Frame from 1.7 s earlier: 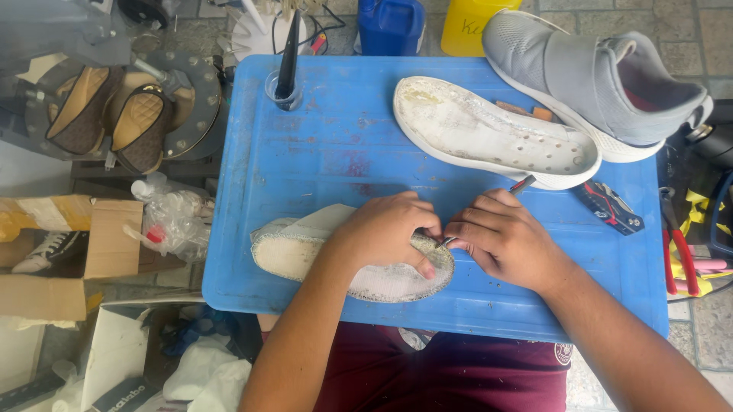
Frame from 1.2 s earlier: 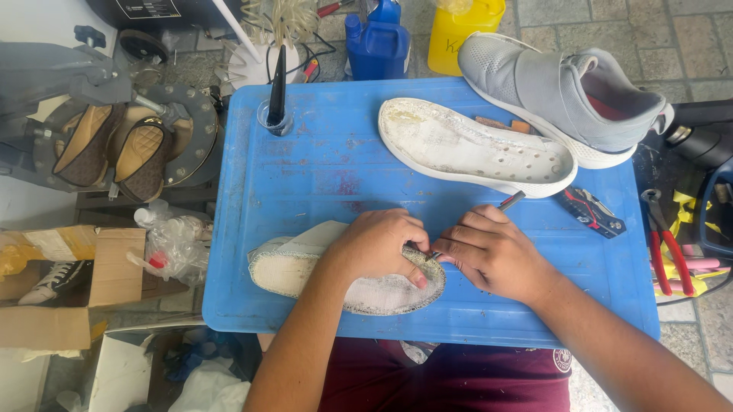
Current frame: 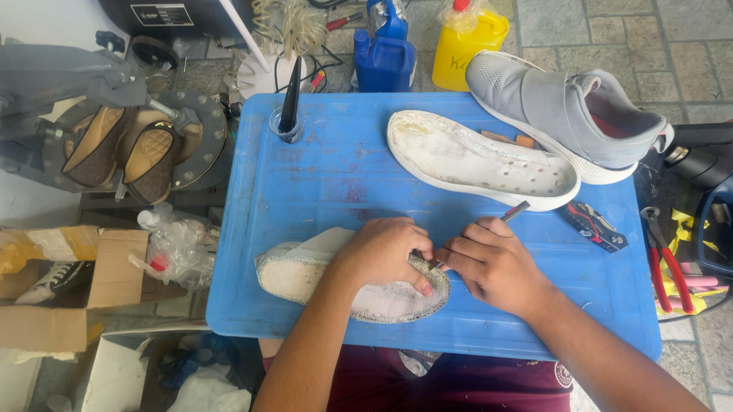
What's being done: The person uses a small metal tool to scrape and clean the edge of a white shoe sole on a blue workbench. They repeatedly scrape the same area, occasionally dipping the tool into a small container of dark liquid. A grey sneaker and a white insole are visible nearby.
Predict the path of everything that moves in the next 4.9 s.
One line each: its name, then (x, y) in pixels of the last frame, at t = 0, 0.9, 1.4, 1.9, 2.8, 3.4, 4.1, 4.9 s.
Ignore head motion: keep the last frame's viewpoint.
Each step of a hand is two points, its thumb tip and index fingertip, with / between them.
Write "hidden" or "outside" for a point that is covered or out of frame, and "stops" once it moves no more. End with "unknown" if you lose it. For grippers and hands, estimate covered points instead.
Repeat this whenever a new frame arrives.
small metal scraping tool: (480, 236) (479, 235) (482, 236) (484, 240) (489, 238) (482, 237) (497, 242) (474, 234)
left hand: (427, 297)/(426, 262) (428, 298)/(426, 263) (429, 299)/(427, 264) (427, 299)/(427, 264) (430, 300)/(431, 264) (431, 301)/(430, 264) (406, 301)/(420, 252) (405, 227)/(384, 195)
right hand: (450, 269)/(438, 257) (454, 270)/(439, 259) (453, 266)/(440, 257) (455, 273)/(442, 262) (455, 272)/(448, 261) (457, 270)/(442, 259) (469, 250)/(470, 236) (456, 236)/(448, 210)

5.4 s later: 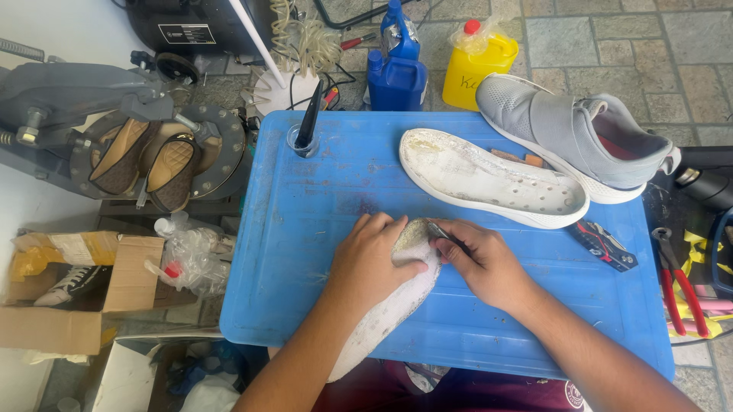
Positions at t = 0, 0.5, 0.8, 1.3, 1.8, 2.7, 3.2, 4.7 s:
small metal scraping tool: (459, 245) (455, 254) (450, 256) (448, 265) (446, 267) (447, 264) (442, 271) (442, 270)
left hand: (423, 271)/(404, 217) (424, 277)/(401, 241) stops
right hand: (442, 246)/(427, 222) (435, 253)/(427, 232) (432, 252)/(427, 229) (427, 252)/(424, 237) (425, 253)/(422, 238) (424, 253)/(422, 236) (421, 258)/(419, 241) (419, 258)/(417, 243)

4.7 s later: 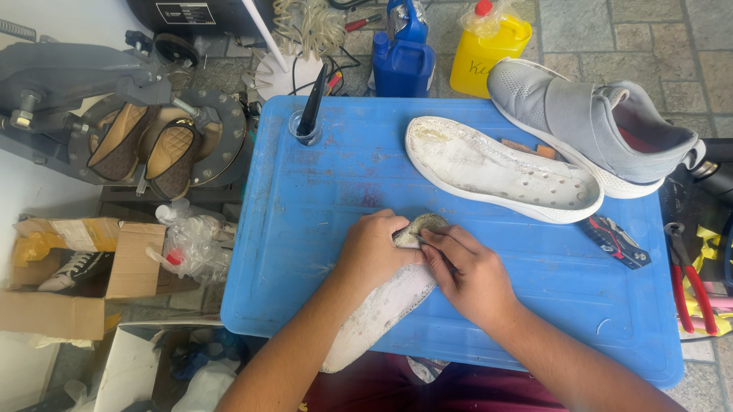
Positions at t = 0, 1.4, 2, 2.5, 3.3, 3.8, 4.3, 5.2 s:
small metal scraping tool: (450, 262) (450, 260) (450, 260) (447, 265) (451, 260) (450, 264) (451, 261) (509, 227)
left hand: (426, 259)/(409, 233) (423, 259)/(408, 227) (425, 261)/(408, 229) (423, 260)/(407, 228) (424, 259)/(407, 229) (425, 260)/(408, 226) (425, 261)/(409, 228) (421, 260)/(422, 254)
right hand: (426, 250)/(424, 234) (426, 250)/(422, 233) (427, 248)/(424, 232) (424, 253)/(420, 237) (426, 249)/(422, 232) (429, 248)/(425, 232) (428, 251)/(423, 234) (472, 246)/(473, 218)

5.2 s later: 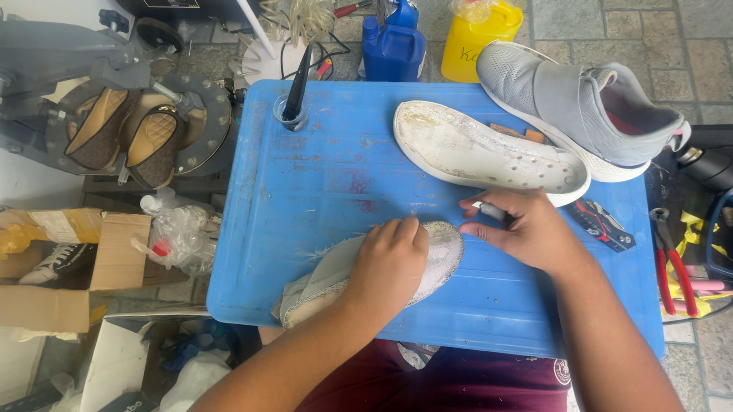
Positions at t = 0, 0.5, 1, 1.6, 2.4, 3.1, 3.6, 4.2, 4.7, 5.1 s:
grey shoe upper with white underside: (369, 275) (369, 274) (371, 277) (368, 280) (370, 271) (368, 264) (367, 265) (370, 262) (359, 266) (356, 266)
small metal scraping tool: (499, 214) (480, 225) (480, 226) (476, 226) (482, 227) (478, 227) (475, 230) (483, 216) (488, 224) (471, 245)
left hand: (413, 249)/(414, 242) (414, 235)/(409, 228) (482, 331)/(474, 311) (416, 269)/(393, 235) (430, 257)/(415, 222) (430, 263)/(417, 230) (431, 263)/(416, 230) (430, 242)/(430, 228) (414, 238)/(409, 239) (415, 229)/(407, 226)
right hand: (463, 233)/(464, 205) (450, 253)/(453, 219) (451, 251)/(453, 220) (451, 253)/(450, 221) (459, 234)/(440, 216) (447, 251)/(425, 234) (446, 245)/(422, 228) (463, 221)/(454, 202) (457, 241)/(461, 215) (444, 268)/(444, 230)

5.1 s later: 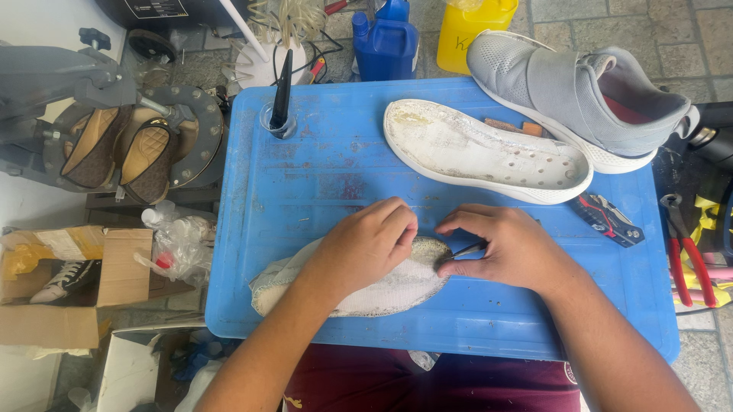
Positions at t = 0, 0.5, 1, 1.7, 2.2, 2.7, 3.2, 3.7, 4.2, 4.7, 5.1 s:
grey shoe upper with white underside: (350, 278) (347, 279) (350, 277) (350, 277) (348, 278) (351, 276) (358, 273) (359, 280) (366, 268) stops
small metal scraping tool: (471, 250) (466, 253) (470, 255) (469, 258) (465, 257) (476, 232) (454, 229) (453, 235) (456, 233) (452, 236) (442, 252)
left hand: (411, 236)/(401, 233) (413, 255)/(407, 251) (416, 241)/(407, 234) (404, 261)/(401, 254) (407, 252)/(402, 250) (410, 266)/(417, 225) (435, 278)/(398, 206) (436, 263)/(393, 219) (430, 245)/(402, 207) (426, 243)/(401, 207) (418, 244)/(400, 209)
right hand: (443, 275)/(442, 235) (441, 277)/(437, 241) (443, 279)/(439, 242) (442, 280)/(432, 240) (440, 280)/(431, 239) (452, 245)/(451, 218) (441, 236)/(441, 220) (434, 237)/(437, 224) (437, 228)/(439, 214) (434, 229)/(434, 215) (425, 241)/(424, 225)

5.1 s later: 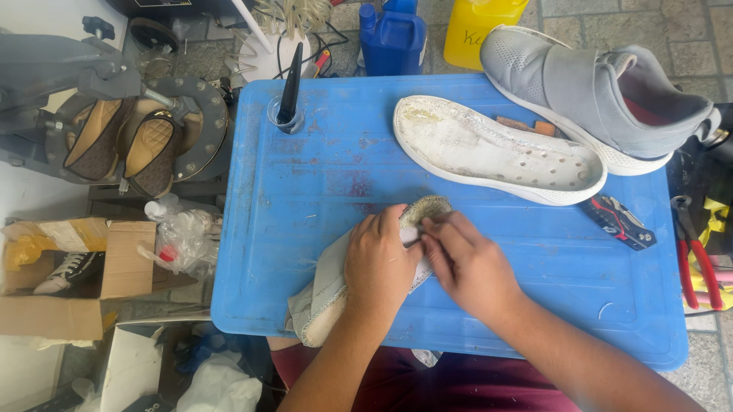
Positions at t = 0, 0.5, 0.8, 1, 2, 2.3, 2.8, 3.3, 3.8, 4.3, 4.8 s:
small metal scraping tool: (446, 252) (446, 252) (444, 251) (443, 253) (445, 254) (445, 253) (443, 252) (445, 254) (460, 235) (475, 217) (488, 218)
left hand: (421, 244)/(402, 208) (421, 244)/(402, 208) (421, 242)/(402, 207) (419, 242)/(401, 208) (422, 244)/(402, 208) (421, 243)/(402, 208) (419, 244)/(402, 207) (421, 243)/(404, 207) (436, 244)/(404, 203) (435, 240)/(434, 224) (433, 247)/(428, 231)
right hand: (428, 241)/(427, 225) (429, 241)/(427, 225) (428, 241)/(427, 224) (425, 242)/(424, 225) (426, 242)/(425, 226) (427, 243)/(424, 226) (425, 240)/(424, 225) (426, 241)/(425, 226) (441, 227)/(447, 211) (451, 238)/(451, 206) (460, 242)/(451, 224)

